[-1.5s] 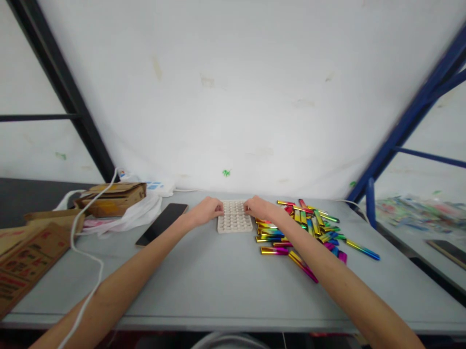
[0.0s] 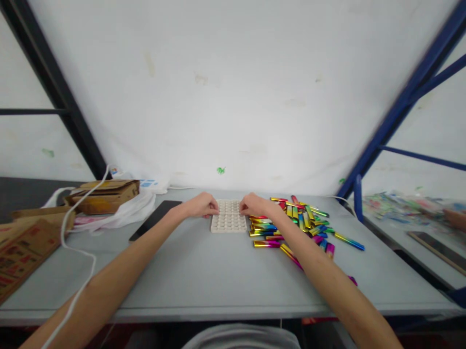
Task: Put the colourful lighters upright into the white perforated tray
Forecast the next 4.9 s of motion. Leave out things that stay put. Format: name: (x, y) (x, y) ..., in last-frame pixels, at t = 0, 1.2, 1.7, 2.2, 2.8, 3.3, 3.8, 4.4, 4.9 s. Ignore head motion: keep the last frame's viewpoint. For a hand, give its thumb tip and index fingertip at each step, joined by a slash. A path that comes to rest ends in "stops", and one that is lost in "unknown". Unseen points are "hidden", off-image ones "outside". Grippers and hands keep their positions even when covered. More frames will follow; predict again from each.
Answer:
magenta and gold lighter: (353, 280) (353, 280) (326, 256) (325, 242) (276, 208) (262, 198) (260, 205) (246, 196) (245, 197)
right hand: (243, 213)/(241, 214) (350, 283)/(336, 255) (324, 258)/(318, 254) (325, 248)/(319, 240) (276, 198)/(273, 205) (260, 183)/(265, 200) (257, 192)/(258, 208) (245, 195)/(244, 192) (245, 199)/(244, 195)

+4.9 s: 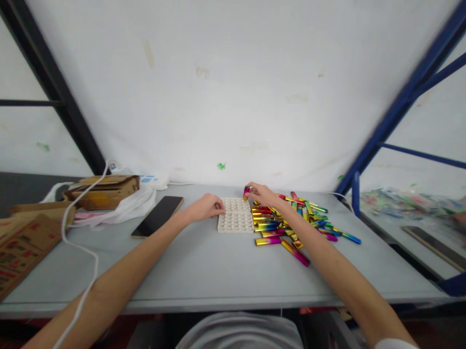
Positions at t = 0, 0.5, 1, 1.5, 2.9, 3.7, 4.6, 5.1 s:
blue and gold lighter: hidden hidden (265, 221) (266, 205) (262, 201) (242, 193) stops
right hand: (246, 195)/(245, 191) (265, 194)/(262, 191) (275, 225)/(273, 221) (271, 202)/(267, 199) (261, 198)/(257, 206) (240, 192)/(240, 191) (262, 203)/(263, 202) (265, 212)/(263, 213)

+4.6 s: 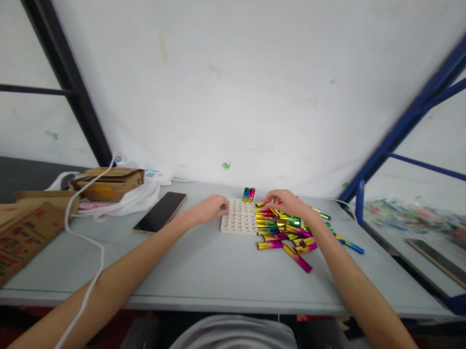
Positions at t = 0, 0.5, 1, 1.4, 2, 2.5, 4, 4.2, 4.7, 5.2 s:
red and gold lighter: hidden (271, 211) (266, 200) (271, 197) (271, 200) (254, 191) (229, 193) stops
silver and gold lighter: hidden hidden hidden hidden hidden hidden hidden hidden (279, 215) (275, 203)
right hand: (265, 205)/(266, 204) (268, 214)/(265, 215) (269, 200)/(270, 200) (272, 189)/(270, 193) (265, 196)/(268, 209) (250, 188)/(254, 196) (267, 192)/(266, 193) (271, 207)/(268, 204) (272, 222)/(271, 220) (273, 192)/(270, 193)

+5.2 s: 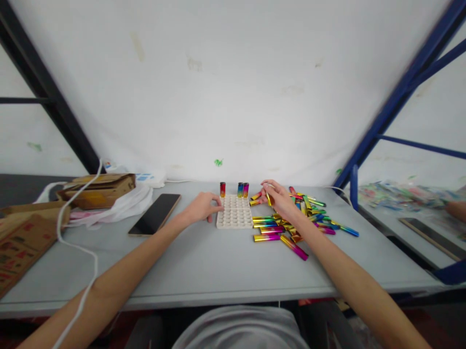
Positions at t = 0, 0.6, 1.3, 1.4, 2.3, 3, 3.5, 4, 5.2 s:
silver and gold lighter: (267, 196) (257, 198) (251, 197) (246, 196) (228, 189) stops
green and gold lighter: (262, 219) (262, 219) (262, 219) (262, 219) (262, 219) (262, 219) (262, 219) (259, 194) (261, 199)
right hand: (264, 185)/(262, 186) (249, 197)/(258, 209) (248, 193)/(250, 203) (242, 191)/(247, 200) (228, 192)/(229, 190) (282, 206)/(280, 204) (268, 218)/(265, 215) (264, 196)/(262, 195) (254, 201)/(262, 210)

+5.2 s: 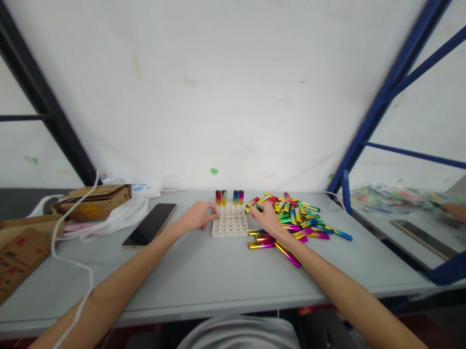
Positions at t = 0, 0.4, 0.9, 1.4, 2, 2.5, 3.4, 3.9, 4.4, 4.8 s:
green and gold lighter: (256, 207) (249, 202) (230, 192) (227, 198) stops
right hand: (250, 208)/(258, 217) (247, 201)/(248, 209) (227, 191)/(230, 191) (224, 195)/(229, 198) (228, 199)/(229, 198) (262, 190)/(261, 190) (276, 202)/(274, 203) (280, 217)/(278, 216) (279, 227)/(284, 229) (289, 256)/(286, 252)

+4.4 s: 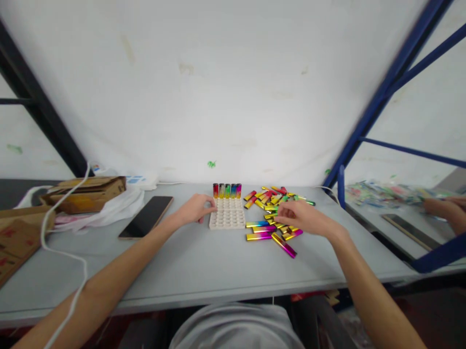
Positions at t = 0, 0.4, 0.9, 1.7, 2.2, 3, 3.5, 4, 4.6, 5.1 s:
magenta and gold lighter: (284, 245) (281, 242) (269, 206) (248, 201) (243, 198) (237, 194) stops
blue and gold lighter: (257, 224) (257, 224) (257, 224) (257, 224) (257, 224) (257, 224) (257, 224) (257, 224) (255, 218) (248, 189)
right hand: (276, 219)/(281, 222) (284, 247)/(282, 244) (270, 211)/(265, 203) (240, 196)/(249, 208) unknown

